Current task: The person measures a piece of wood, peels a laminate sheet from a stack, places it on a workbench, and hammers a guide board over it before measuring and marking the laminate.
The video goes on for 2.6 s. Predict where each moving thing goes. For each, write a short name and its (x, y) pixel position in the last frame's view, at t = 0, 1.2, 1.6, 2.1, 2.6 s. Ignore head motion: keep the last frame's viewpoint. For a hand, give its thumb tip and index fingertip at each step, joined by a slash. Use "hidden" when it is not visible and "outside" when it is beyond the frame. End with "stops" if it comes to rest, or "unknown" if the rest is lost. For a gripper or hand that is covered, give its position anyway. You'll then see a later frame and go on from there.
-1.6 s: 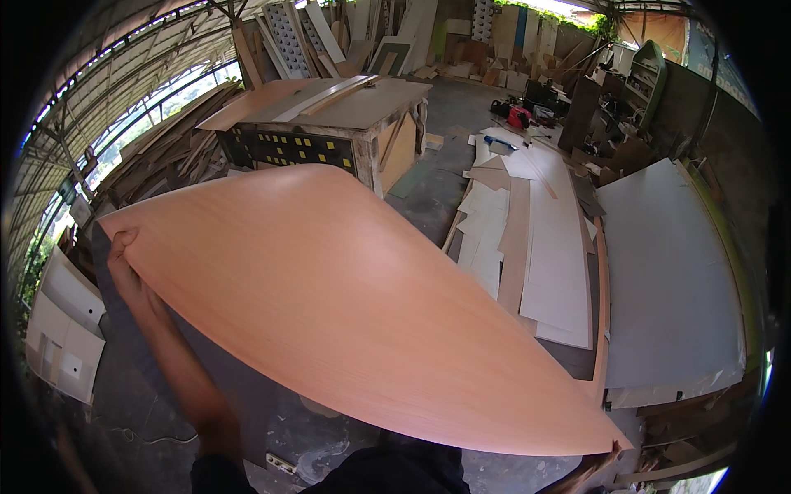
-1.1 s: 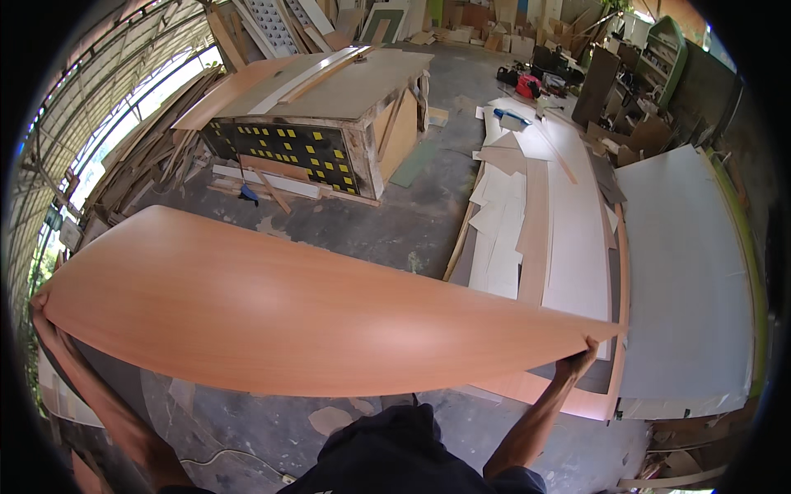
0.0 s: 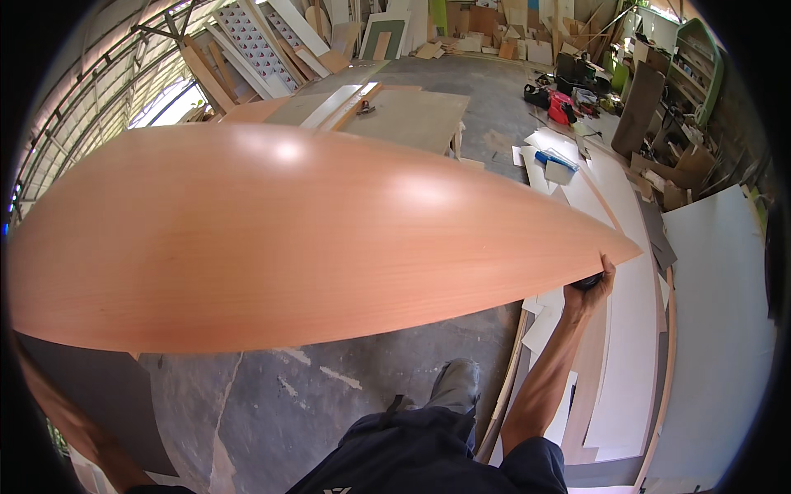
large peach wood-grain laminate sheet: (297, 241) (427, 41) (422, 93) (425, 80) (407, 81)
black and yellow tape measure: (586, 282) (520, 46) (500, 38) (485, 30) (459, 32)
right hand: (607, 255)/(602, 238) (521, 37)/(519, 32) (499, 30)/(496, 28) (483, 22)/(478, 22) (457, 26)/(453, 26)

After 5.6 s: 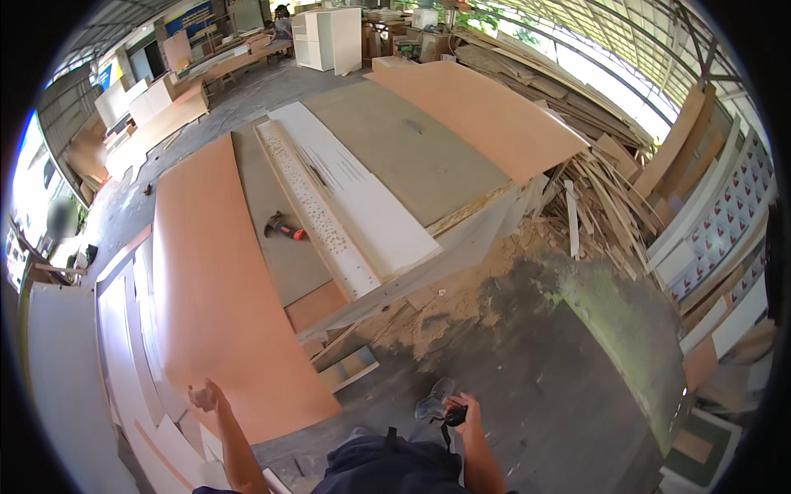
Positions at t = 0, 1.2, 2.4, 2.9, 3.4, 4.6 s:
scratched white laminate strip: (352, 185) (351, 170) (487, 127) (486, 113) stops
T-shaped wooden guide board with nail holes: (315, 210) (315, 210) (315, 210) (315, 210) (313, 207) (306, 191)
black and yellow tape measure: (456, 415) (443, 242) hidden hidden (526, 154) (526, 154)
left hand: (205, 378)/(194, 389) (368, 280)/(354, 289) (513, 193)/(503, 190) (432, 249)/(426, 251) (383, 293)/(374, 300) (379, 270)/(339, 271)
right hand: (463, 394)/(451, 397) (423, 248)/(418, 249) (549, 186)/(553, 188) (519, 163)/(521, 162) (493, 153)/(492, 148) (288, 245)/(290, 234)

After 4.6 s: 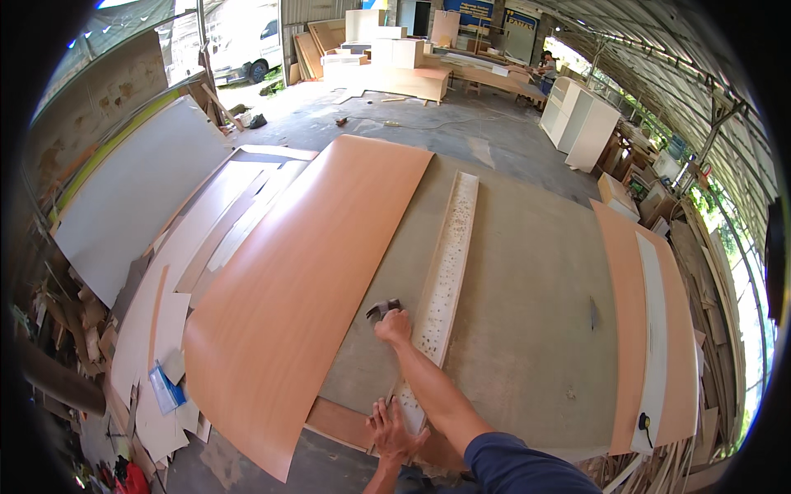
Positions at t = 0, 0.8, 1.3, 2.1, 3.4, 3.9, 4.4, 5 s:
T-shaped wooden guide board with nail holes: (442, 290) (436, 298) (430, 294) (525, 333) (522, 342) (525, 342) (518, 337) (518, 343)
claw hammer with red and black handle: (387, 315) (467, 443) (482, 451) (589, 483) (575, 421) (542, 422) (547, 403) (539, 390)
left hand: (425, 429)/(394, 400) (415, 427)/(385, 396) (406, 422)/(378, 391) (506, 462)/(503, 442) (502, 458)/(504, 438) (507, 457)/(508, 436) (485, 464)/(488, 438) (464, 480)/(463, 452)
right hand: (384, 320)/(395, 310) (455, 448)/(469, 443) (459, 446)/(466, 441) (554, 487)/(563, 482) (552, 414)/(547, 418) (525, 416)/(521, 419) (534, 392)/(528, 397) (529, 378)/(523, 378)

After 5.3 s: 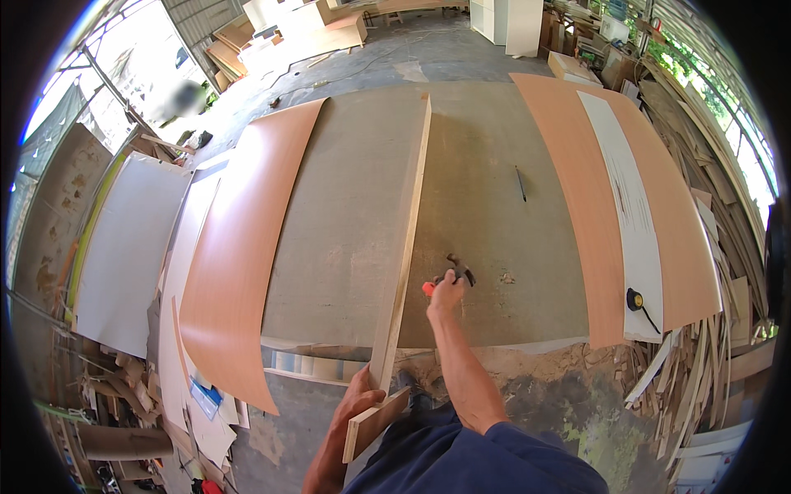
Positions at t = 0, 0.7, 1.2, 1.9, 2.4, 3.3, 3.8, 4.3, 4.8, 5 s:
T-shaped wooden guide board with nail holes: (405, 241) (399, 281) (380, 280) (403, 230) (457, 232) (458, 212) (462, 215) (451, 220) stops
claw hammer with red and black handle: (450, 278) (457, 251) (421, 242) (501, 314) (598, 329) (545, 298) (546, 305) stops
black and yellow tape measure: (634, 299) (634, 299) (634, 299) (634, 299) (634, 299) (634, 299) (629, 299) (596, 289) (571, 266) (590, 235)
left hand: (382, 392)/(383, 363) (347, 460)/(351, 435) (338, 456)/(341, 434) (400, 369)/(393, 332) (491, 359)/(477, 321) (494, 335)/(456, 299) (498, 335)/(460, 299) (548, 299)/(547, 287) (526, 291)/(525, 283) (495, 258)/(496, 253)
right hand: (447, 269)/(443, 273) (462, 241)/(458, 247) (429, 237)/(424, 243) (502, 311)/(496, 313) (593, 330)/(588, 327) (534, 318)/(549, 301) (621, 307)/(636, 291) (577, 306)/(579, 289) (550, 287)/(553, 274) (575, 252)/(574, 245)

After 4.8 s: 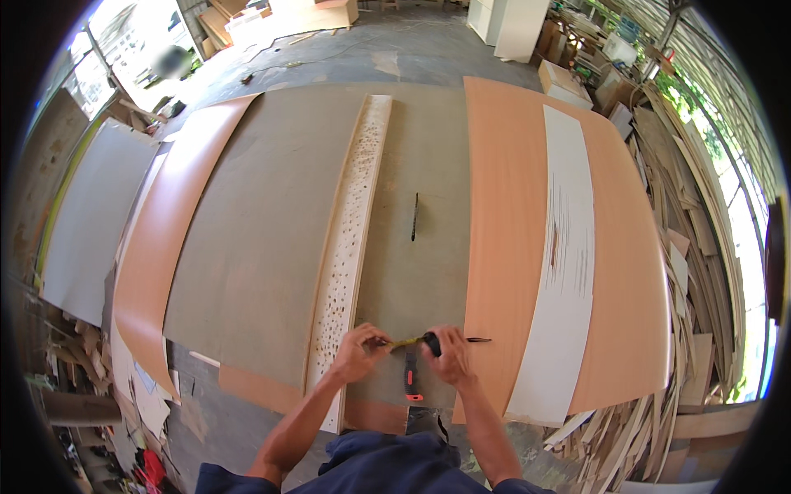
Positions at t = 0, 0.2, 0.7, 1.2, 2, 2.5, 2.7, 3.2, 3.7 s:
black and yellow tape measure: (431, 343) (474, 309) (479, 239) stops
left hand: (386, 350)/(387, 342) (364, 305)/(364, 300) (369, 228)/(371, 222) (363, 248)/(341, 217) (347, 370)/(307, 333) stops
right hand: (424, 348)/(431, 334) (471, 311)/(473, 302) (482, 246)/(484, 241) (479, 241)/(480, 236) stops

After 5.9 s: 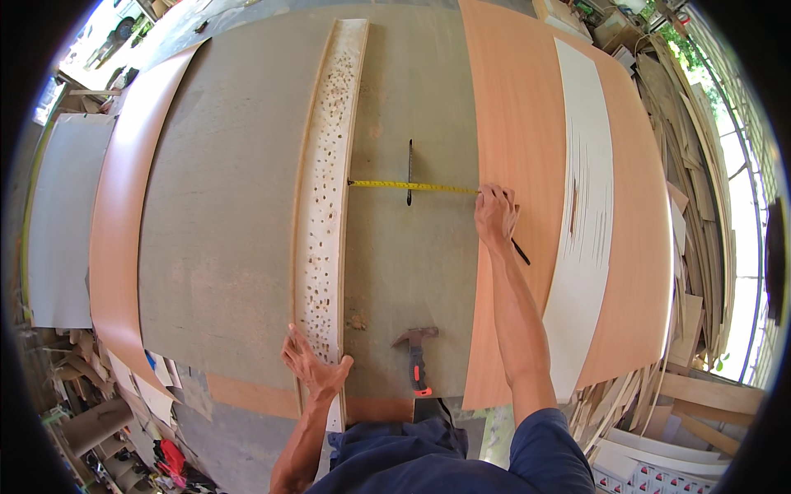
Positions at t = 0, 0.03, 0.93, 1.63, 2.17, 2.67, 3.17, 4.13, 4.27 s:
left hand: (343, 360)/(291, 326) (343, 360)/(291, 326) (319, 338)/(287, 309) (345, 346)/(287, 311) stops

